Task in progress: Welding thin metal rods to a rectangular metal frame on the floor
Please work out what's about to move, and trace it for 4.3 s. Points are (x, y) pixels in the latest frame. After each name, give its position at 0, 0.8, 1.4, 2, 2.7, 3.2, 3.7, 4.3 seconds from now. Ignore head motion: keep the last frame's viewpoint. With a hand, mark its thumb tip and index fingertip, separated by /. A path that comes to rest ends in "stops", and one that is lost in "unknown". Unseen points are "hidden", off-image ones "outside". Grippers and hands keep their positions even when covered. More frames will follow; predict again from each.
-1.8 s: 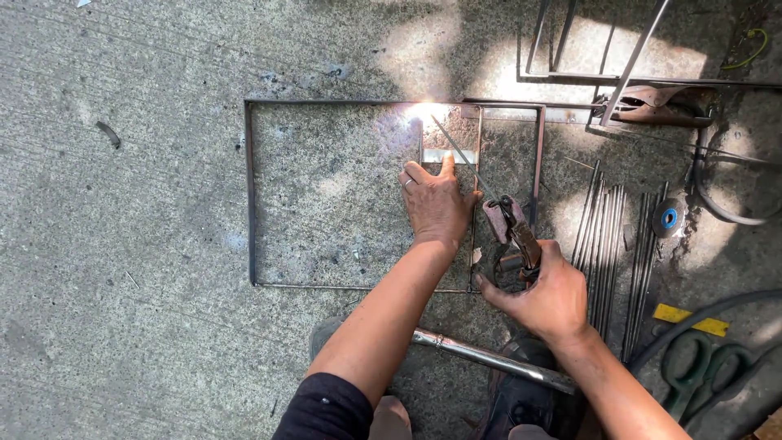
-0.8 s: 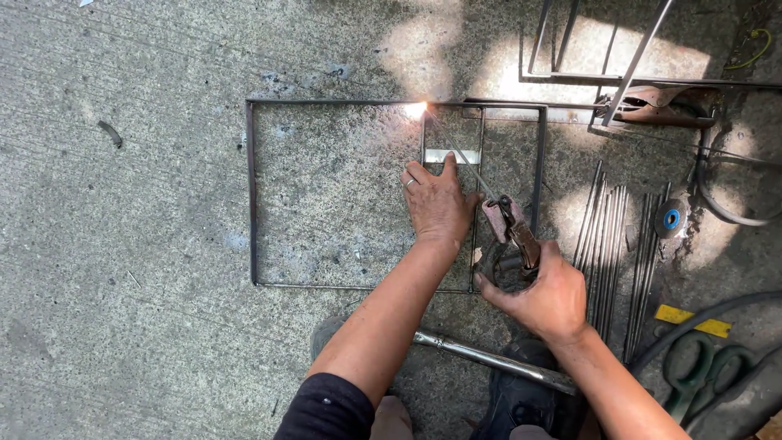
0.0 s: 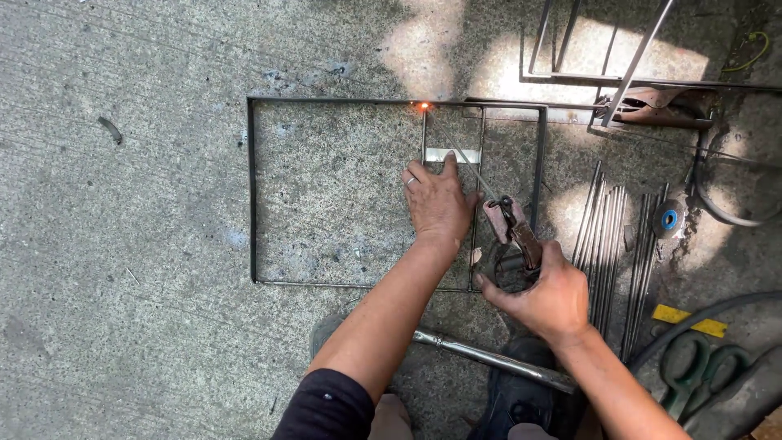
welding electrode holder with pink jaws: (514, 232) (507, 236) (509, 231) (507, 240) (507, 232) (511, 233) (509, 232) (609, 255)
right hand: (482, 278)/(533, 253) (482, 280)/(528, 254) (480, 276)/(530, 248) (482, 285)/(530, 258) (478, 275)/(527, 251) (482, 280)/(530, 255) (481, 274)/(527, 249) (550, 292)/(597, 277)

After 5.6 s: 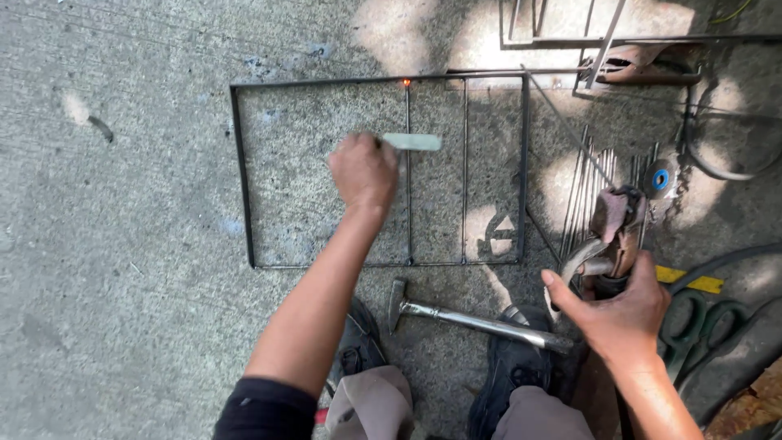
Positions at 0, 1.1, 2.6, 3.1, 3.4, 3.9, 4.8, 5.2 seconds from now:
welding electrode holder with pink jaws: (618, 238) outside (590, 249) (583, 247) (588, 248) (587, 248) (567, 264) (526, 309)
small flat silver metal spacer: (412, 142) (378, 229) stops
thin metal rod: hidden (567, 272) (340, 174) (347, 171) (343, 171) (344, 171) (352, 170) (351, 170)
left hand: (382, 142)/(379, 153) (520, 272)/(542, 262) (337, 206)/(337, 199) (352, 204)/(346, 209) (351, 219)/(344, 221) (355, 220)/(344, 228) (353, 191)/(347, 194) (345, 196)/(345, 196)
right hand: (556, 275)/(610, 270) (696, 315)/(754, 314) (536, 294)/(569, 276) (535, 294)/(564, 280) (535, 295)/(565, 279) (530, 300)/(563, 283) (518, 315)/(549, 300) (501, 366)/(529, 324)

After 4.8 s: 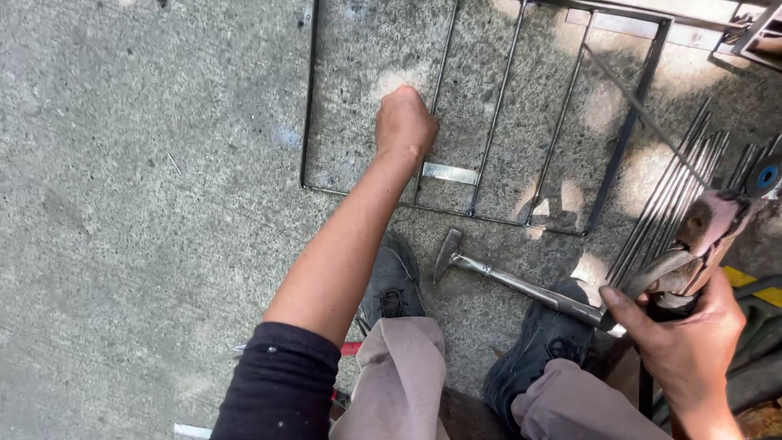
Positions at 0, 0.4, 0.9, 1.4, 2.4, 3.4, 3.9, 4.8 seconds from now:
welding electrode holder with pink jaws: (698, 248) (622, 287) (570, 310) (561, 305) (553, 301) (549, 299) (545, 294) (714, 268)
small flat silver metal spacer: (450, 174) (450, 174) (450, 174) (450, 174) (450, 174) (450, 174) (450, 174) (479, 116)
thin metal rod: (436, 98) (435, 97) (433, 103) (435, 107) (436, 106) (435, 102) (436, 100) (456, 109)
left hand: (431, 123)/(425, 125) (420, 127)/(421, 127) (421, 124)/(422, 127) (409, 115)/(419, 114) (419, 118)/(417, 109) (414, 117)/(420, 112) (416, 119)/(416, 111) (443, 116)/(433, 120)
right hand: (616, 292)/(660, 282) (579, 339)/(622, 303) (558, 373)/(595, 328) (550, 374)/(584, 320) (542, 372)/(572, 318) (540, 367)/(567, 311) (536, 360)/(565, 308) (646, 326)/(705, 304)

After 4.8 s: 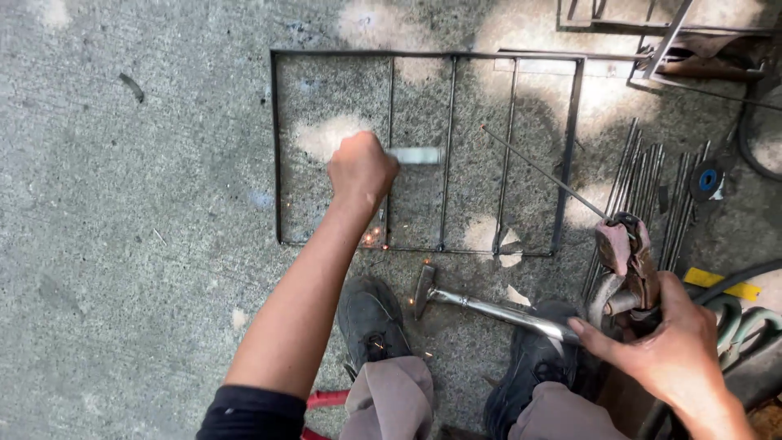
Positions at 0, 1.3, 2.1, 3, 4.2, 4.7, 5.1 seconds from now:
welding electrode holder with pink jaws: (629, 266) (565, 203) (481, 181) (467, 169) (463, 173) stops
small flat silver metal spacer: (413, 155) (403, 123) stops
thin metal rod: (390, 152) (379, 158) (375, 155) stops
left hand: (379, 160)/(372, 164) (446, 155)/(386, 146) (435, 158)/(377, 134) (432, 158)/(373, 133) stops
right hand: (580, 330)/(630, 301) (528, 261)/(560, 237) (459, 230)/(502, 193) (446, 220)/(488, 184) (443, 223)/(495, 189) (437, 217)/(481, 190) (438, 224)/(484, 186)

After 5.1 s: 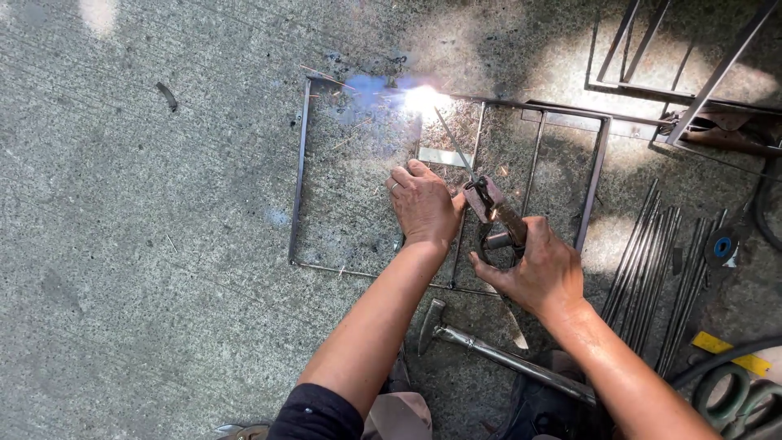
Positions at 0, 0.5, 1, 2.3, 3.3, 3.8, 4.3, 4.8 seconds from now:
welding electrode holder with pink jaws: (497, 211) (495, 213) (493, 212) (703, 294) (770, 322) outside outside outside
small flat silver metal spacer: (445, 158) (445, 158) (445, 158) (445, 158) (373, 214) (363, 219) stops
thin metal rod: hidden hidden hidden hidden hidden hidden (628, 269) (614, 280)
left hand: (466, 198)/(412, 165) (463, 195)/(415, 167) (466, 193)/(414, 165) (470, 194)/(420, 175) (364, 208)/(334, 204) (574, 297)/(565, 301) (620, 305)/(609, 309) (595, 323)/(600, 313)
right hand: (471, 259)/(521, 228) (476, 262)/(521, 231) (467, 258)/(516, 229) (621, 319)/(688, 322) (679, 346)/(745, 322) (753, 365)/outside (752, 382)/outside (742, 379)/outside

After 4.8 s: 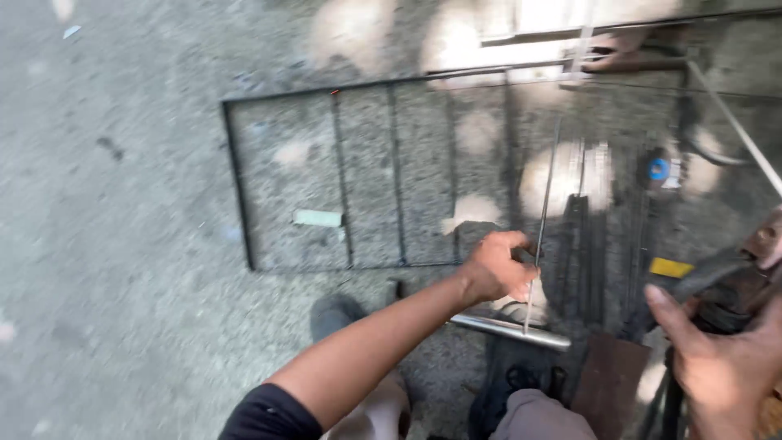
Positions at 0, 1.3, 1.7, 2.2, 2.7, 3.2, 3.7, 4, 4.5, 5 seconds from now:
welding electrode holder with pink jaws: (755, 269) (508, 244) (514, 247) (531, 250) (525, 246) (523, 247) (508, 247) (514, 241) (528, 241) (532, 241)
thin metal rod: (542, 226) (269, 180) (264, 180) (274, 177) stops
left hand: (531, 271)/(537, 260) (276, 214)/(274, 210) (275, 215)/(274, 216) (268, 205)/(272, 199) stops
right hand: (664, 295)/(730, 261) (473, 288)/(497, 245) (476, 283)/(503, 253) (493, 288)/(523, 261) (485, 291)/(519, 273) (484, 292)/(514, 275) (468, 292)/(496, 255) (477, 290)/(505, 274) (486, 293)/(517, 278) (487, 293)/(522, 275)

